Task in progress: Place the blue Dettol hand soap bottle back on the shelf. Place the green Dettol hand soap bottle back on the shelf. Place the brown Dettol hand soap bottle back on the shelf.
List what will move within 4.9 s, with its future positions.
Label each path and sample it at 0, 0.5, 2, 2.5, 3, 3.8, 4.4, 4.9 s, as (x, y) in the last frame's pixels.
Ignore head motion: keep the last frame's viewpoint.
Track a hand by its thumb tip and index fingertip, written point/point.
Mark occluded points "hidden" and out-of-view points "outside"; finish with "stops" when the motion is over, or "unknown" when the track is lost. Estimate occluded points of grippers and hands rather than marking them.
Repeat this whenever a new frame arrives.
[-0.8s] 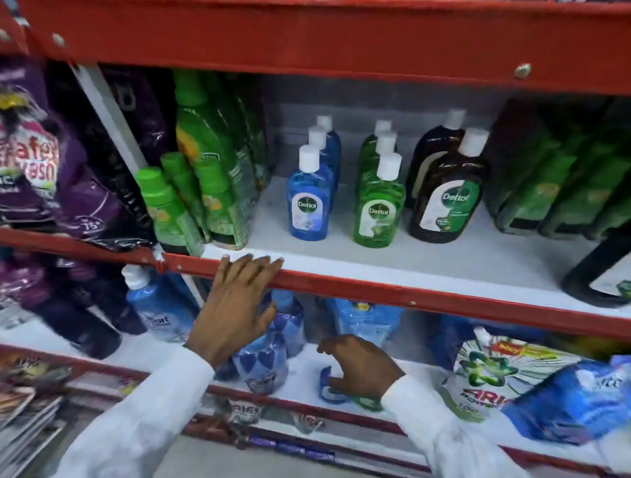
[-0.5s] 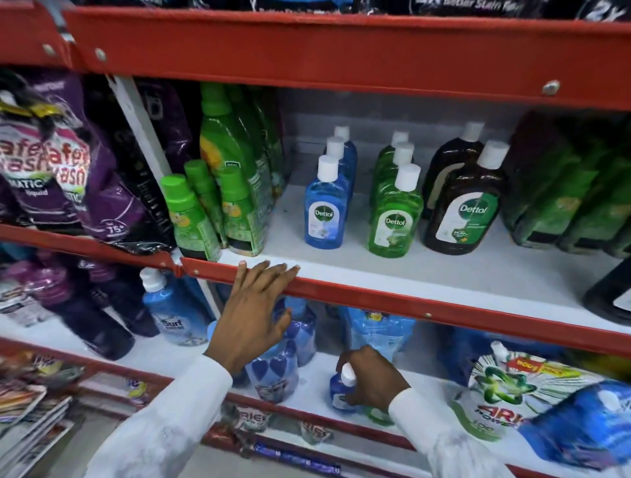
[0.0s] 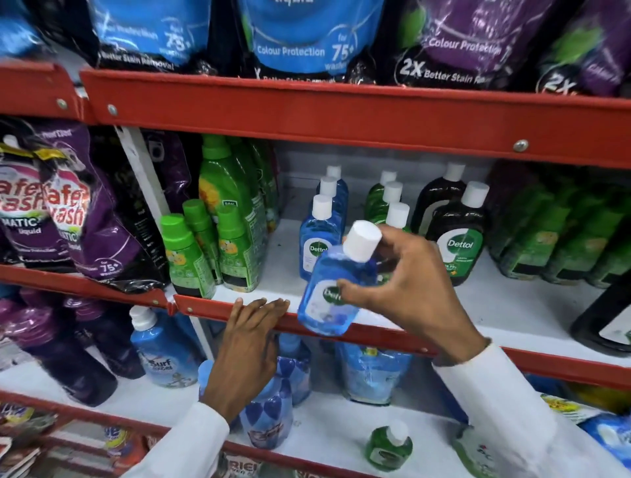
blue Dettol bottle: (337, 284) (312, 270) stops
green Dettol bottle: (389, 446) (389, 446) (446, 311) (387, 283) stops
large brown Dettol bottle: (611, 317) (611, 317) (611, 317) (611, 317) (611, 317) (611, 295) (486, 278) (480, 281)
left hand: (270, 338)/(286, 306) (273, 334)/(283, 299) (345, 352)/(362, 322) (348, 356)/(362, 322) (422, 373)/(431, 337) (412, 374)/(417, 334) (412, 371)/(418, 332) (453, 319)/(430, 283)
right hand: (338, 288)/(347, 252) (308, 267)/(313, 230) (438, 326)/(451, 281) (380, 283)/(386, 236) (509, 320)/(546, 299) (527, 310)/(615, 301) (430, 297)/(499, 289) (479, 324)/(483, 298)

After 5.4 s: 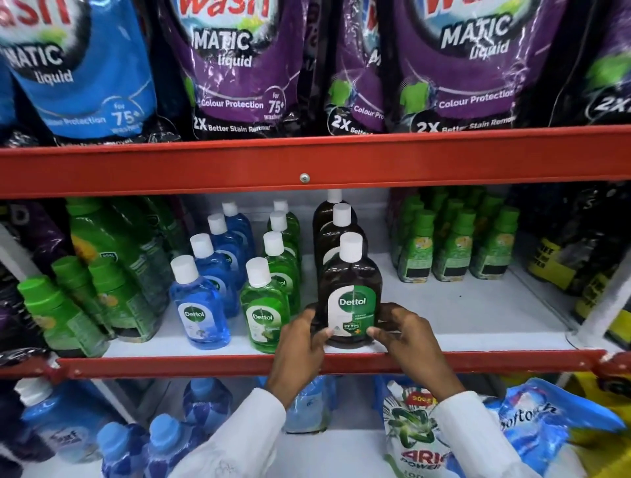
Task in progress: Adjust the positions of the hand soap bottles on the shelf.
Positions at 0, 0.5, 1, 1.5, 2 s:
left hand: (330, 326)/(325, 316) (267, 359)/(276, 351) (262, 335)/(256, 313) (247, 337)/(239, 315) (188, 334)/(183, 309)
right hand: (370, 330)/(369, 316) (366, 336)/(372, 319) (292, 333)/(289, 316) (298, 335)/(303, 315) (218, 325)/(223, 308)

